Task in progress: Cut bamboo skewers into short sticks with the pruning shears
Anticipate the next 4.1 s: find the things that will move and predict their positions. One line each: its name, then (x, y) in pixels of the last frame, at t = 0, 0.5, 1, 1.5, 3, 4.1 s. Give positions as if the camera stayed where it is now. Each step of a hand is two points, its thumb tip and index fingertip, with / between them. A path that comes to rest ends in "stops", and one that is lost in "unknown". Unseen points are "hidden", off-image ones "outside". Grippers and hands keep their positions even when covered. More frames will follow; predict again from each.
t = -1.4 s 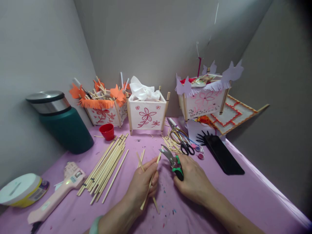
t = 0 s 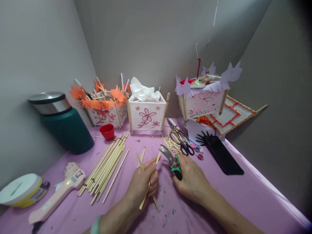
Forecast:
right hand: (177, 175)/(174, 162) (176, 173)/(172, 160) (176, 174)/(173, 162) (175, 173)/(171, 159) (176, 171)/(174, 162) (176, 172)/(176, 169)

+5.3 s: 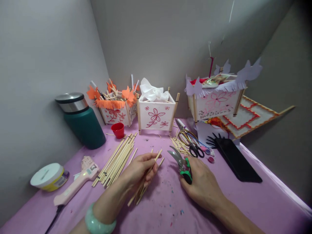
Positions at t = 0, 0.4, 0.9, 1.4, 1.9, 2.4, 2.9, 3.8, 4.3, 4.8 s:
green-handled pruning shears: (184, 167) (184, 169) (183, 169) (180, 172) (178, 173) (177, 171) (177, 171) (181, 166) (178, 172) (177, 171)
single bamboo skewer: (145, 177) (149, 179) (149, 178) (153, 186) (156, 192) (155, 192) (154, 193) (156, 187) (157, 188) (156, 190)
small bunch of bamboo skewers: (148, 182) (150, 161) stops
left hand: (158, 161)/(161, 159) (162, 165)/(164, 160) (162, 163)/(163, 164) (165, 167)/(167, 157) (172, 168)/(170, 170) (167, 167)/(168, 161) (167, 165)/(168, 161) (166, 163)/(166, 155) (170, 163)/(170, 162) (166, 163)/(166, 156)
right hand: (184, 174)/(183, 161) (183, 175)/(182, 167) (182, 175)/(181, 165) (180, 180)/(178, 166) (175, 180)/(177, 167) (181, 182)/(178, 166) (181, 181)/(179, 172) (182, 176)/(179, 162) (180, 183)/(177, 162) (180, 181)/(178, 173)

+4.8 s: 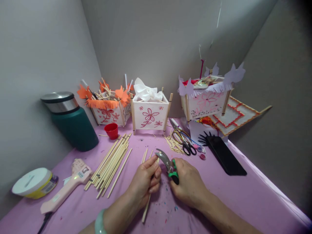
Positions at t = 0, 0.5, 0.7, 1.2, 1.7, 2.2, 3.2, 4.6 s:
green-handled pruning shears: (171, 169) (173, 169) (172, 171) (173, 168) (173, 168) (173, 170) (179, 165) (175, 164)
single bamboo skewer: (151, 189) (149, 187) (149, 188) (149, 187) (148, 187) (149, 188) (148, 179) hidden
left hand: (161, 162)/(161, 155) (161, 161)/(161, 154) (161, 161)/(163, 156) (161, 162)/(163, 156) (160, 161)/(160, 154) (161, 162)/(161, 156) (155, 154)/(158, 159) (133, 171)/(132, 163)
right hand: (174, 179)/(172, 171) (175, 178)/(171, 160) (174, 180)/(172, 163) (175, 177)/(171, 159) (176, 177)/(174, 172) (175, 179)/(173, 170) (175, 164)/(176, 158) (177, 170)/(177, 169)

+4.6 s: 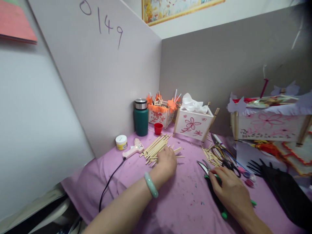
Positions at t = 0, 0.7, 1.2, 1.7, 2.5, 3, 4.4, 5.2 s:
large bundle of bamboo skewers: (155, 149) (155, 149) (155, 149) (155, 149) (155, 149) (164, 144) (166, 149) (160, 121)
small red cup: (158, 129) (158, 129) (158, 127) (156, 125) (153, 122) stops
left hand: (170, 159)/(170, 154) (163, 149)/(160, 144) (161, 130)/(158, 130) (158, 124)/(155, 122) (169, 135)/(167, 132) (183, 148)/(182, 138) (171, 147)/(168, 144) (160, 129)/(159, 122)
right hand: (210, 173)/(211, 174) (209, 173)/(208, 173) (210, 173)/(208, 173) (211, 171)/(208, 171) (210, 171)/(207, 174) (209, 173)/(207, 175) (207, 174)/(206, 177) (207, 175)/(204, 176)

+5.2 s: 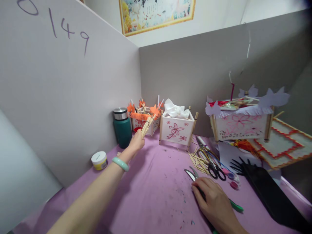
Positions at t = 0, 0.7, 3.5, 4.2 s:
large bundle of bamboo skewers: (143, 131) (134, 148) stops
white paper lantern box with red flower drawing: (176, 129) (176, 129) (179, 126) (180, 135)
left hand: (144, 139)/(143, 131) (151, 148)/(147, 138) (175, 174)/(175, 175) (160, 151)/(156, 145)
right hand: (194, 186)/(192, 187) (196, 184)/(193, 187) (167, 102)/(168, 105) (188, 130)/(184, 131)

